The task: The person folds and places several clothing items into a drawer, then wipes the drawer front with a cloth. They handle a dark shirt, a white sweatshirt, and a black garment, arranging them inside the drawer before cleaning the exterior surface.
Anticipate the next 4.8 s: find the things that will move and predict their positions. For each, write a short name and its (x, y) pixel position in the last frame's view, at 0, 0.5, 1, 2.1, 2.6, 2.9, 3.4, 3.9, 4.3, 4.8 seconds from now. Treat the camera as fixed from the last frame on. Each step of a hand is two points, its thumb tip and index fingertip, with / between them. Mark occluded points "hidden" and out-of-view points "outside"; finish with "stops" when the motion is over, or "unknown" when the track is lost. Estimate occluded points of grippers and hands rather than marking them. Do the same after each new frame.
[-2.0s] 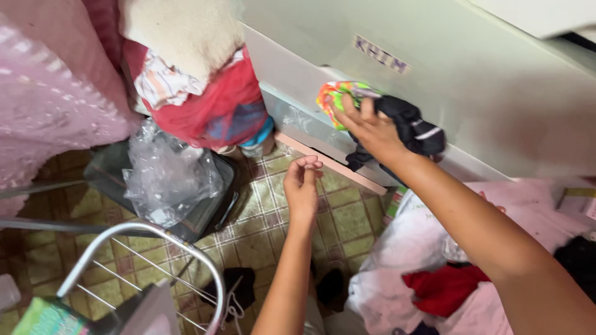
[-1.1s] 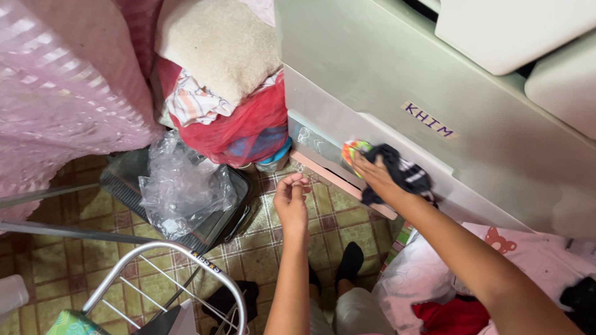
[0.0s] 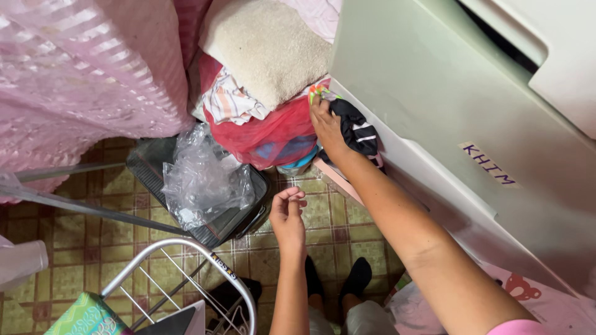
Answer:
black cloth with neon green and orange print: (346, 123) (375, 150) (337, 106) (454, 234) (491, 297) (469, 247) (427, 311) outside outside outside
left hand: (295, 195)/(298, 190) (311, 198)/(313, 193) (309, 197)/(310, 192) (366, 211)/(371, 208) (393, 248)/(397, 246) (383, 267)/(387, 263) (423, 305)/(404, 273) outside/(457, 333) outside/(428, 305) outside/(472, 331)
right hand: (323, 119)/(315, 98) (356, 146)/(346, 133) (317, 106)/(324, 88) (429, 239)/(417, 222) (466, 308)/(451, 284) (451, 252)/(437, 232) (457, 314)/(460, 294) outside outside outside

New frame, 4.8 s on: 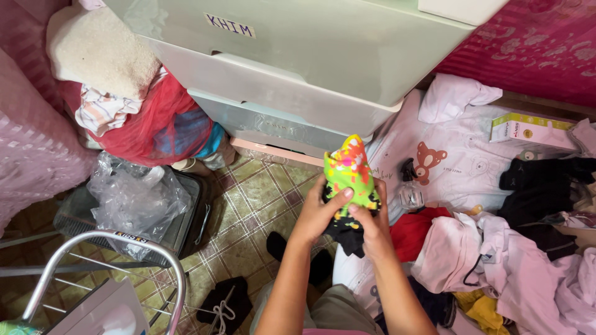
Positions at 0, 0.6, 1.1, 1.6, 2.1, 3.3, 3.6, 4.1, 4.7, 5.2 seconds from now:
black cloth with neon green and orange print: (351, 191) (349, 188) (395, 124) (380, 132) (380, 139) (386, 136) (382, 123) (383, 167) (442, 155) (403, 155)
pale pinkish-gray plastic drawer: (259, 88) (259, 88) (259, 88) (259, 88) (259, 88) (259, 88) (259, 88) (259, 88) (258, 95) (251, 103)
left hand: (350, 191)/(341, 169) (322, 172)/(329, 172) (297, 189)/(295, 186) (295, 187)/(296, 183) (293, 191)/(294, 189) (296, 181)/(297, 179) (297, 171)/(300, 167) (268, 121)/(285, 119) (266, 105)/(282, 112) (270, 119)/(283, 125)
right hand: (352, 205)/(362, 179) (349, 186)/(353, 158) (373, 137)/(361, 107) (355, 134)/(344, 118) (360, 149)/(344, 131) (368, 155)/(352, 131) (359, 131)/(346, 108) (368, 176)/(367, 147) (435, 155)/(449, 129) (387, 151)/(398, 122)

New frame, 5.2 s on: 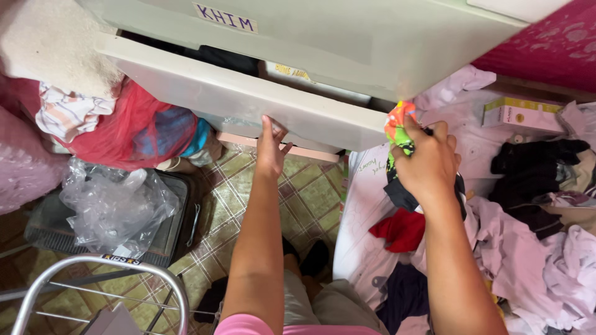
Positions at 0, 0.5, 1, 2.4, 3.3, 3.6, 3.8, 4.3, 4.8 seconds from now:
black cloth with neon green and orange print: (412, 156) (339, 130) (412, 156) (243, 105) (127, 73) (123, 71) (144, 76) (264, 111) (371, 148)
pale pinkish-gray plastic drawer: (244, 102) (249, 95) (250, 95) (251, 106) (256, 107) (254, 107) (247, 105) (228, 100) (236, 101)
left hand: (263, 117)/(275, 121) (267, 120)/(279, 124) (267, 117)/(277, 125) (265, 135)/(279, 130) (276, 131)/(273, 137) (277, 137)/(271, 142) (280, 144)/(270, 147) (296, 161)/(282, 152) (297, 126)/(245, 117)
right hand: (395, 152)/(406, 120) (314, 138)/(327, 102) (385, 168)/(389, 121) (214, 121)/(220, 81) (94, 80)/(102, 65) (87, 80)/(90, 57) (114, 89)/(107, 61) (241, 122)/(234, 84) (353, 153)/(359, 117)

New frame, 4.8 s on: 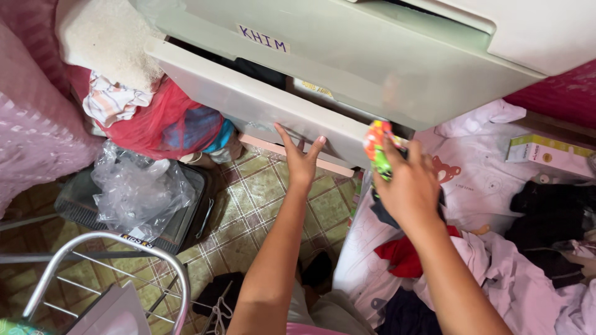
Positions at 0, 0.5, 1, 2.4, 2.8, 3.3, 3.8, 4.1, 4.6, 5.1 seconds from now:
black cloth with neon green and orange print: (396, 169) (431, 192) (428, 162) (365, 147) (395, 150) (392, 136) (339, 120) (330, 128) (367, 147) (381, 153)
pale pinkish-gray plastic drawer: (272, 110) (285, 104) (283, 92) stops
left hand: (324, 138)/(275, 124) (332, 127)/(282, 116) (332, 111)/(283, 102) (283, 168)/(264, 164) (307, 174)/(291, 167) (307, 162)/(298, 157) (288, 155)/(282, 152) (275, 157)/(270, 155) (288, 174)/(282, 170) (327, 168)/(328, 161)
right hand: (377, 172)/(387, 138) (421, 191)/(438, 165) (409, 175)/(406, 145) (341, 152)/(333, 131) (378, 150)/(361, 128) (374, 141)/(369, 108) (320, 134)/(309, 97) (303, 126)/(292, 106) (346, 151)/(334, 131) (384, 157)/(406, 135)

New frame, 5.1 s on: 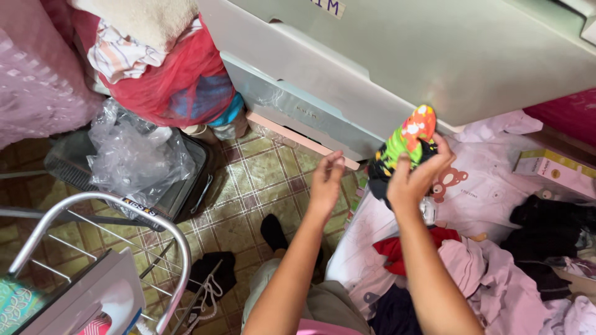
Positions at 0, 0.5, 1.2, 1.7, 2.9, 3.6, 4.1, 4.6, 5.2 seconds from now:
black cloth with neon green and orange print: (405, 151) (357, 105) (323, 106) (373, 127) (316, 120) (318, 155) (302, 152) (273, 102) (263, 59)
left hand: (341, 161)/(341, 153) (288, 150)/(289, 142) (265, 144)/(266, 136) (283, 154)/(285, 146) (273, 156)/(278, 146) (333, 174)/(317, 145) (330, 166)/(278, 147) (258, 88)/(236, 84) (246, 36)/(221, 35)
right hand: (406, 156)/(435, 134) (343, 99)/(351, 77) (296, 106)/(287, 87) (354, 130)/(343, 106) (301, 125)/(295, 102) (334, 177)/(332, 140) (322, 185)/(316, 161) (366, 104)/(349, 88) (372, 59)/(359, 31)

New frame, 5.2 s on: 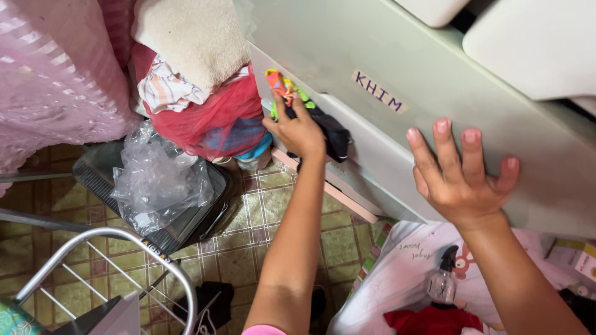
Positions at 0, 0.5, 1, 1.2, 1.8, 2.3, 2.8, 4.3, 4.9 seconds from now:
black cloth with neon green and orange print: (307, 116) (313, 142) (346, 137) (331, 123) (269, 91) (292, 133) (352, 177) (317, 135) (298, 136)
left hand: (296, 94)/(271, 88) (300, 124)/(282, 120) (344, 119)/(320, 105) (319, 104)/(297, 94) (254, 69)/(237, 60) (279, 112)/(267, 109) (340, 160)/(329, 156) (307, 116)/(294, 112) (286, 116)/(272, 113)
right hand: (423, 154)/(416, 128) (426, 154)/(416, 128) (427, 153)/(416, 125) (425, 154)/(415, 126) (431, 161)/(423, 135) (419, 156)/(414, 126) (422, 152)/(413, 121) (420, 148)/(410, 117) (416, 150)/(404, 119)

